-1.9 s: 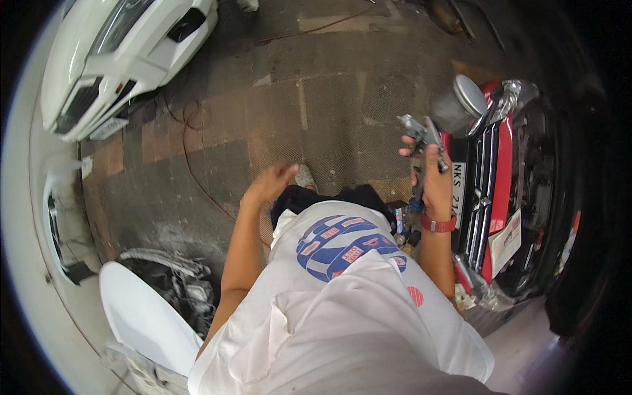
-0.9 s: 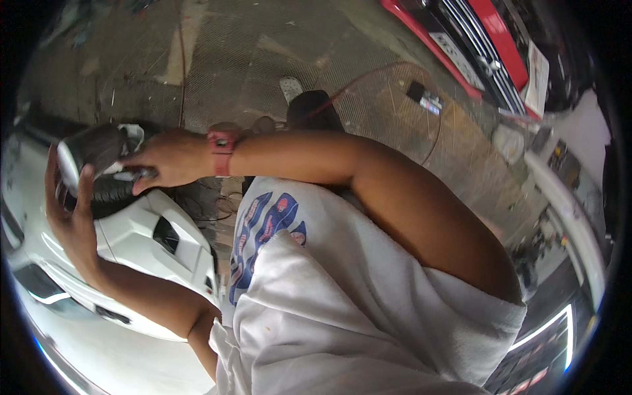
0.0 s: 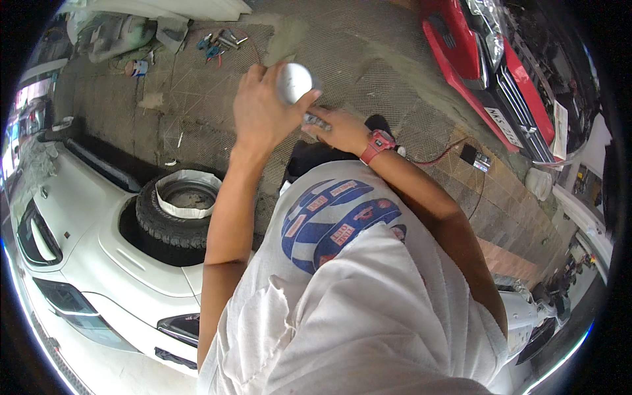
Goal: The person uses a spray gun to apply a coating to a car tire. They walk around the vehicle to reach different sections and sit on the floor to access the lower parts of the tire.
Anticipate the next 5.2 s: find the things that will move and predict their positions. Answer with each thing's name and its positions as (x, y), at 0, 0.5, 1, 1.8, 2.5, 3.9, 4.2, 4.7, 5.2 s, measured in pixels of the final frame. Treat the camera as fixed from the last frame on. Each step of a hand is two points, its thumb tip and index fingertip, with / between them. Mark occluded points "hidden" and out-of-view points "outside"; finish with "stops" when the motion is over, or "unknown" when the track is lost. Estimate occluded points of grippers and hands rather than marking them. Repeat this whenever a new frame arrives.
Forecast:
metal spray gun with paint cup: (310, 117) (300, 100) (338, 100) (300, 95) (352, 108) (311, 65) (328, 42) (332, 67) (168, 134)
round silver paint cup lid: (294, 83) (273, 54) (311, 51) (273, 69) (333, 74) (260, 21) outside (287, 26) (111, 122)
red air hose: (442, 154) (436, 142) (259, 144) (363, 124) (449, 116) (415, 148) (425, 140) (448, 167) (364, 137)
left hand: (315, 96)/(284, 65) (291, 59)/(269, 48) (335, 68)/(291, 40) (320, 104)/(309, 88) (338, 96)/(325, 87) (297, 65)/(325, 67) (310, 39)/(342, 45) (318, 64)/(344, 70) (144, 141)/(165, 125)
right hand: (304, 132)/(304, 108) (295, 113)/(297, 92) (324, 107)/(325, 98) (317, 110)/(299, 89) (362, 120)/(354, 103) (447, 149)/(449, 136) (478, 130)/(469, 126) (496, 181)/(493, 186) (423, 125)/(426, 131)

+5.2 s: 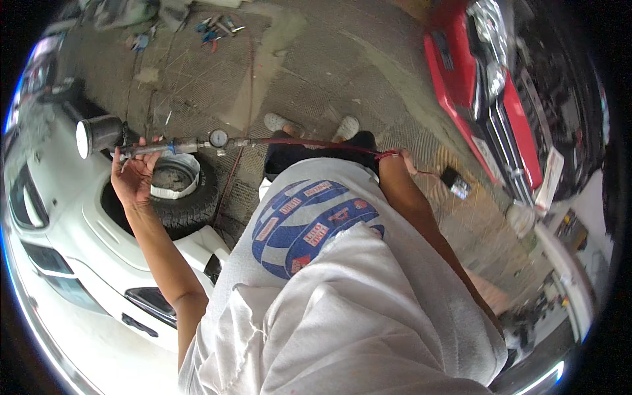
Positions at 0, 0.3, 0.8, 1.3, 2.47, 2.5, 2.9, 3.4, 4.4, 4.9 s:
metal spray gun with paint cup: (128, 148) (99, 184) (126, 182) (129, 129) (105, 60) (104, 60) (104, 64) (103, 66) (101, 83) (101, 105)
round silver paint cup lid: (83, 139) (66, 194) (117, 165) (126, 104) hidden hidden hidden (85, 57) (85, 76) (84, 100)
red air hose: (336, 145) (273, 96) (173, 160) (172, 257) (140, 61) (141, 61) (149, 57) (166, 60) (162, 72) (158, 80)
left hand: (110, 154)/(126, 141) (92, 188)/(102, 176) (130, 179)/(136, 176) (132, 128)/(136, 124) (167, 107)/(181, 111) (174, 110)/(189, 114) (201, 111)/(216, 113) (200, 119)/(212, 121) (237, 97)/(249, 93) (154, 72)/(161, 80)
right hand: (390, 149)/(393, 154) (325, 85)/(334, 86) (149, 132)/(147, 118) (147, 135)/(131, 122) (95, 63)/(105, 63) (95, 62)/(105, 63) (96, 67)/(106, 66) (92, 69)/(105, 69) (94, 87)/(106, 86) (93, 108)/(104, 106)

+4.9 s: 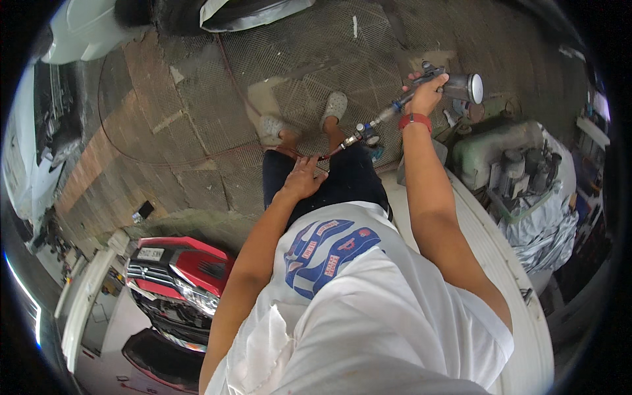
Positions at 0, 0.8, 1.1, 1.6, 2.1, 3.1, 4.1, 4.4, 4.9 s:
metal spray gun with paint cup: (431, 77) (175, 81) (180, 73) (198, 66) (208, 51) (228, 60) (221, 62) (216, 59) (196, 58)
round silver paint cup lid: (477, 89) (160, 43) (162, 44) (178, 47) (189, 33) (213, 44) (206, 46) (196, 45) (187, 46)
red air hose: (318, 158) (320, 108) (241, 106) (251, 98) (270, 95) (260, 97) (254, 101) stops
left hand: (324, 172)/(318, 155) (300, 104)/(304, 99) (230, 76)/(236, 68) (239, 60)/(240, 57) (234, 61)/(238, 57) (214, 60)/(222, 65) (209, 65)/(217, 67) (204, 64)/(213, 66) (231, 64)/(234, 60)
right hand: (446, 75)/(427, 71) (169, 77)/(183, 80) (174, 70)/(192, 80) (191, 62)/(203, 68) (203, 50)/(208, 54) (227, 67)/(221, 60) (220, 66)/(213, 61) (212, 65)/(210, 59) (188, 60)/(190, 59)

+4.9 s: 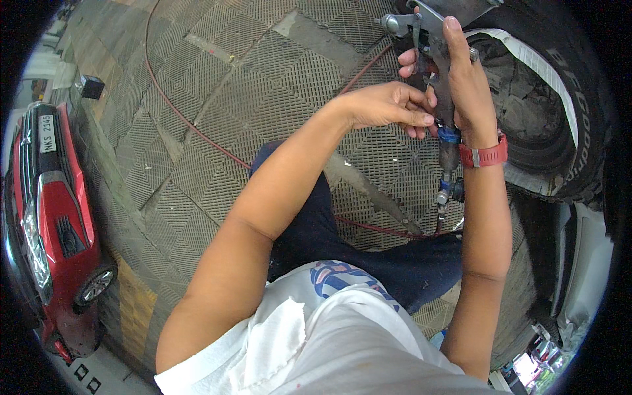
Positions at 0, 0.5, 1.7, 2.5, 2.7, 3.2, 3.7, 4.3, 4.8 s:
metal spray gun with paint cup: (432, 38) (433, 35) (560, 287) (500, 184) (490, 147) (484, 126) (491, 122) (481, 119) (494, 157)
round silver paint cup lid: (484, 17) outside hidden (534, 204) hidden hidden hidden hidden (528, 165)
red air hose: (375, 229) (374, 230) (399, 266) (360, 160) (353, 162) (335, 158) (329, 156) (326, 161) (354, 176)
left hand: (432, 122)/(428, 122) (434, 119)/(430, 120) (385, 270)/(390, 251) (364, 131)/(351, 114) (359, 133)/(344, 113) (335, 128)/(322, 111) (332, 126)/(316, 107) (329, 129)/(316, 113) (353, 147)/(341, 129)
right hand: (450, 21)/(416, 23) (452, 15)/(414, 38) (584, 287)/(584, 253) (508, 191)/(498, 169) (505, 149)/(481, 137) (499, 128)/(475, 119) (519, 120)/(494, 104) (499, 120)/(475, 109) (503, 154)/(482, 153)

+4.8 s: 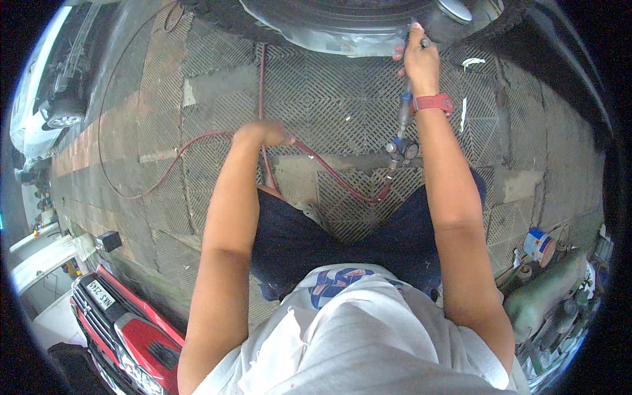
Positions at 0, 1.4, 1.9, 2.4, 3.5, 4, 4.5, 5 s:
metal spray gun with paint cup: (415, 36) (392, 47) (313, 29) (337, 5) (484, 44) (452, 69) (487, 24) (414, 54)
round silver paint cup lid: (454, 9) (432, 25) outside outside (555, 81) (500, 68) hidden (439, 15)
red air hose: (321, 163) (308, 159) (330, 120) (322, 87) (290, 84) (292, 137) (327, 146) (332, 157)
left hand: (296, 143)/(281, 135) (294, 125)/(282, 109) (302, 137)/(290, 120) (301, 110)/(283, 96) (264, 74)/(252, 77) (273, 79)/(264, 82) (186, 345)/(250, 314) (240, 356)/(326, 315)
right hand: (418, 24)/(404, 44) (397, 42)/(383, 53) (311, 35)/(310, 17) (335, 18)/outside (507, 54)/(478, 28) (468, 62)/(444, 63) (479, 27)/(480, 29) (409, 49)/(410, 57)

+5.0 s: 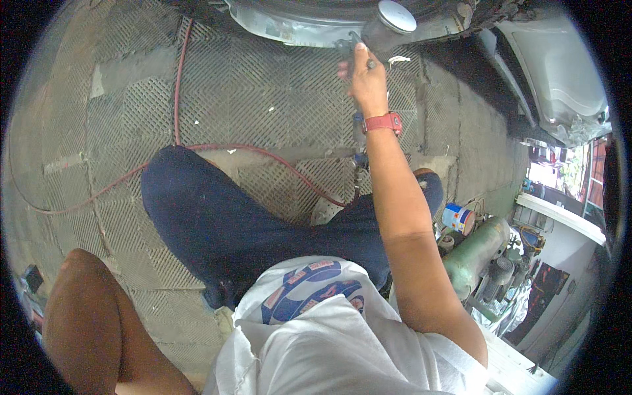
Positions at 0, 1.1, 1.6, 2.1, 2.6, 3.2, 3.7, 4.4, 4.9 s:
metal spray gun with paint cup: (359, 47) (413, 25) (383, 19) outside (413, 20) (361, 22) (405, 19) outside (406, 9)
round silver paint cup lid: (397, 16) (481, 28) (475, 20) (468, 13) (462, 7) outside (484, 47) (464, 32) (473, 57)
red air hose: (262, 151) (262, 152) (254, 211) (198, 184) (272, 127) (232, 138) (219, 77) (160, 95) (165, 99)
left hand: outside/(407, 327) (277, 202)/(299, 175) (225, 209)/(210, 191) (151, 167)/(123, 167) (241, 98)/(225, 92) (217, 86)/(202, 82) (189, 60)/(178, 65) (123, 142)/(118, 141) (143, 152)/(131, 139)
right hand: (359, 43)/(351, 49) (429, 23)/(396, 26) (395, 10)/(365, 21) outside (403, 18)/(406, 26) (351, 12)/(354, 24) (413, 17)/(405, 13) outside (424, 23)/outside

